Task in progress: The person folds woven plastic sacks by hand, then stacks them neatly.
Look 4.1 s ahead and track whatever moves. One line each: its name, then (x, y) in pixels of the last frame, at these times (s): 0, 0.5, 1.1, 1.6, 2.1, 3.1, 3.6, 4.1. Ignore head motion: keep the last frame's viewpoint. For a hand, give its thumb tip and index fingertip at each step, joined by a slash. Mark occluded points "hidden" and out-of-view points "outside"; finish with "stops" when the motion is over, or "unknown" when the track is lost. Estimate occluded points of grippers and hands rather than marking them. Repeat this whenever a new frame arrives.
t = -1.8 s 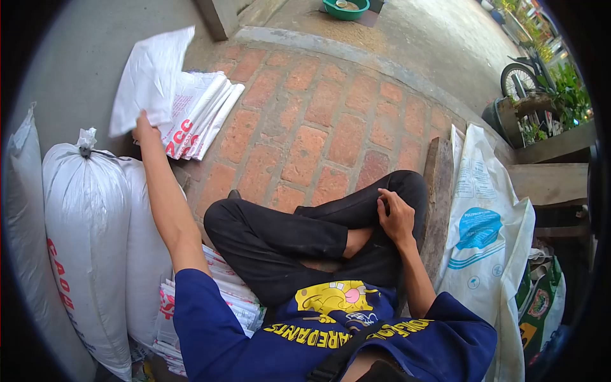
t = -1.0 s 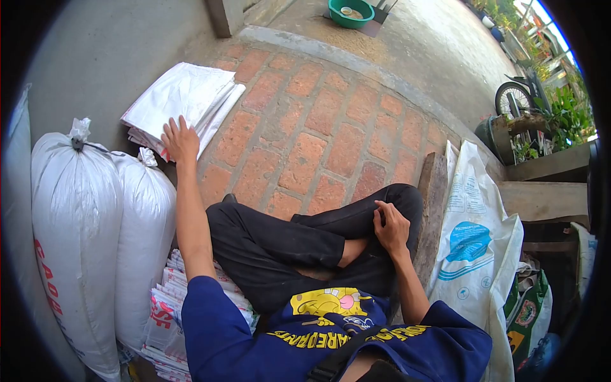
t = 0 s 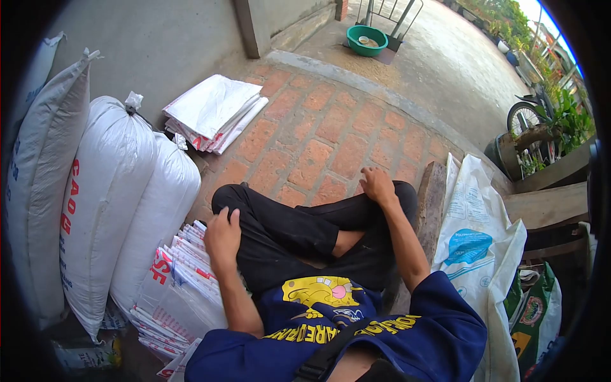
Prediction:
white woven sack with red print: (180, 296) (180, 296) (197, 302) (202, 299) (224, 231) (333, 196) (339, 191) (342, 192)
left hand: (235, 214)/(223, 207) (182, 272)/(167, 280) (167, 275)/(166, 281) (153, 285)/(170, 293) (310, 256)/(290, 248) (365, 252)/(340, 196) (333, 189)/(323, 172) (342, 194)/(338, 188)
right hand: (360, 178)/(363, 172) (357, 184)/(364, 183) (356, 187)/(365, 184) (357, 187)/(365, 185) (350, 182)/(358, 182) (376, 179)/(357, 176) (354, 205)/(354, 187) (348, 213)/(357, 194)

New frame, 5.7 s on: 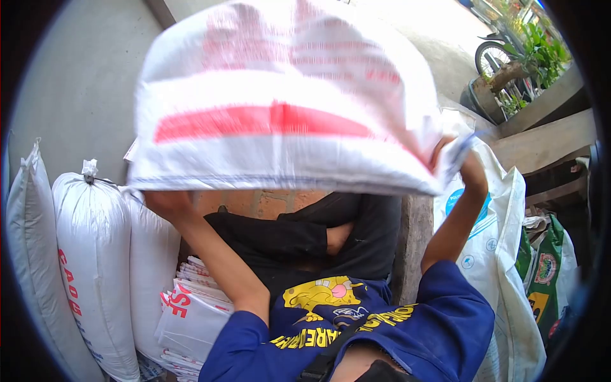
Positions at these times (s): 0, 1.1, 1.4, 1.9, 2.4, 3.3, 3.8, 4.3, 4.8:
white woven sack with red print: (286, 95) (322, 174) (338, 168) (342, 177) (347, 179) (350, 182) (350, 182) (360, 173) (337, 179)
left hand: (160, 165)/(150, 153) (247, 175)/(269, 175) (397, 227)/(407, 233) (403, 285)/(413, 280) (361, 301)/(391, 266) (390, 256)/(395, 240) (396, 253)/(389, 248) (314, 244)/(326, 226) (247, 221)/(249, 207)
right hand: (442, 155)/(437, 158) (403, 245)/(396, 238) (425, 244)/(424, 230) (376, 199)/(387, 171) (399, 197)/(412, 189) (419, 262)/(415, 204) (419, 215)/(422, 209) (453, 196)/(471, 169) (388, 200)/(388, 198)

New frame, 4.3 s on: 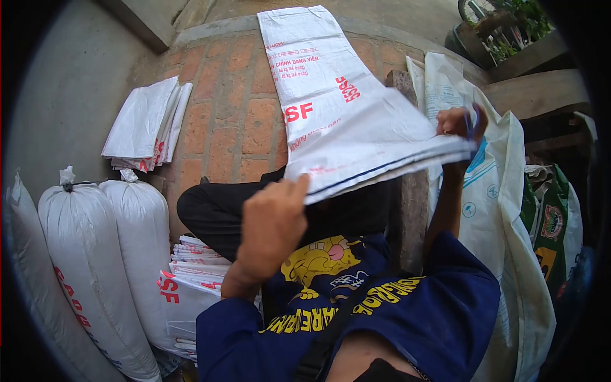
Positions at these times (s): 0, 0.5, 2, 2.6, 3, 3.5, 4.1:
white woven sack with red print: (334, 115) (309, 125) (309, 144) (298, 138) (304, 163) (309, 178) (293, 161)
left hand: (293, 202)/(303, 181) (212, 187)/(210, 172) (248, 194)/(243, 182) (241, 212)/(242, 199) (260, 213)/(256, 190) (251, 235)/(257, 221) (259, 211)/(235, 198)
right hand: (448, 135)/(465, 104) (374, 145)/(374, 142) (377, 199)/(371, 177) (373, 191)/(359, 171) (436, 177)/(434, 168) (382, 151)/(367, 153) (359, 164)/(370, 137)

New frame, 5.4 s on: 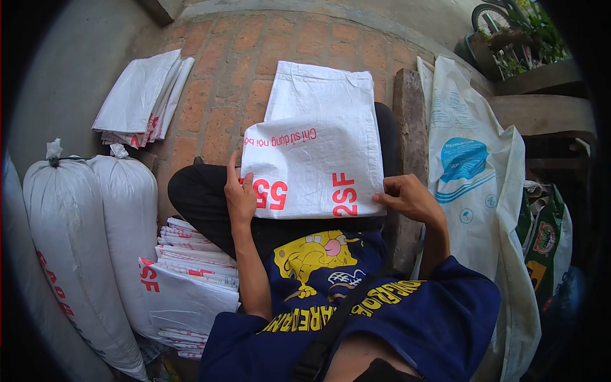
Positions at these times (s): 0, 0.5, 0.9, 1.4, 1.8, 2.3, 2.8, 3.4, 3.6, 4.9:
white woven sack with red print: (315, 158) (303, 147) (317, 157) (314, 155) (321, 187) (315, 166) (324, 161) (252, 86) (143, 31) (131, 93)
left hand: (249, 173)/(236, 156) (239, 169)/(222, 157) (258, 170)/(249, 158) (276, 223)/(264, 179) (228, 238)/(221, 215) (262, 205)/(261, 197) (277, 194)/(260, 186) (178, 96)/(179, 87) (101, 64)/(100, 60) (143, 116)/(128, 118)
right hand: (377, 195)/(385, 198) (380, 186)/(378, 177) (381, 194)/(382, 174) (383, 202)/(366, 180) (427, 201)/(417, 196) (404, 174)/(398, 149) (384, 182)/(392, 173) (379, 72)/(369, 57) (351, 91)/(359, 81) (346, 103)/(353, 97)

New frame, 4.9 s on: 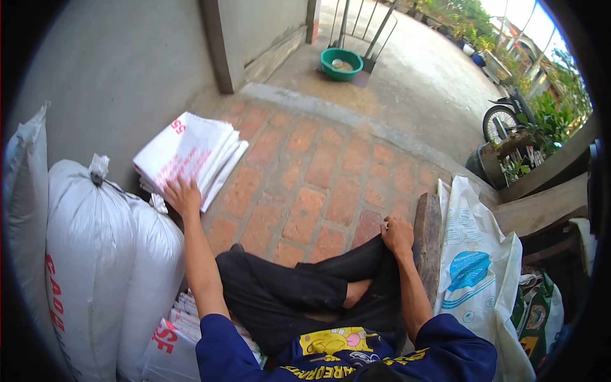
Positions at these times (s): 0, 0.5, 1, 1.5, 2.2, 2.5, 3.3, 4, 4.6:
white woven sack with red print: (172, 355) (172, 355) (172, 355) (172, 355) (172, 355) (172, 355) (288, 282) (335, 307) (353, 228)
left hand: (193, 182)/(176, 176) (198, 205)/(185, 192) (232, 254)/(216, 254) (199, 371)/(175, 367) (175, 368)/(157, 375) (189, 362)/(162, 363) (328, 332)/(340, 311) (316, 290)/(306, 276) (379, 267)/(402, 252)
right hand: (383, 226)/(388, 221) (384, 228)/(388, 225) (383, 228)/(391, 222) (374, 231)/(385, 222) (374, 228)/(384, 215) (375, 228)/(384, 218) (371, 227)/(382, 220) (329, 298)/(326, 262) (424, 214)/(357, 193)

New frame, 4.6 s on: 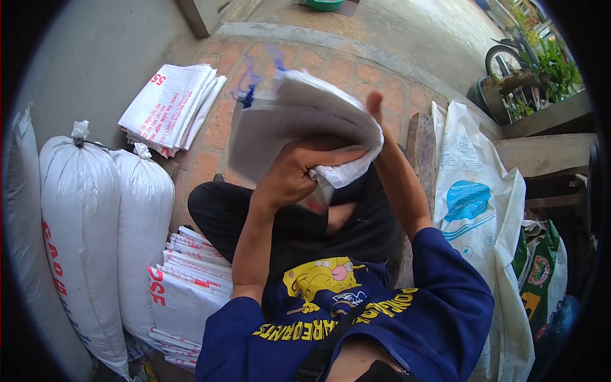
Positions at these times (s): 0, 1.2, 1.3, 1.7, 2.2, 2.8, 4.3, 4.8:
white woven sack with red print: (301, 124) (303, 160) (300, 155) (290, 156) (286, 103) outside outside (319, 42)
left hand: (339, 171)/(362, 150) (257, 184)/(257, 190) (248, 180)/(248, 188) (229, 178)/(234, 178) (191, 64)/(196, 62) unknown
right hand: (377, 99)/(300, 86) (337, 200)/(339, 182) (348, 198)/(348, 180) (354, 178)/(347, 175) (397, 53)/(400, 54) (545, 39)/(543, 35) (526, 39)/(514, 18) (467, 99)/(451, 96)

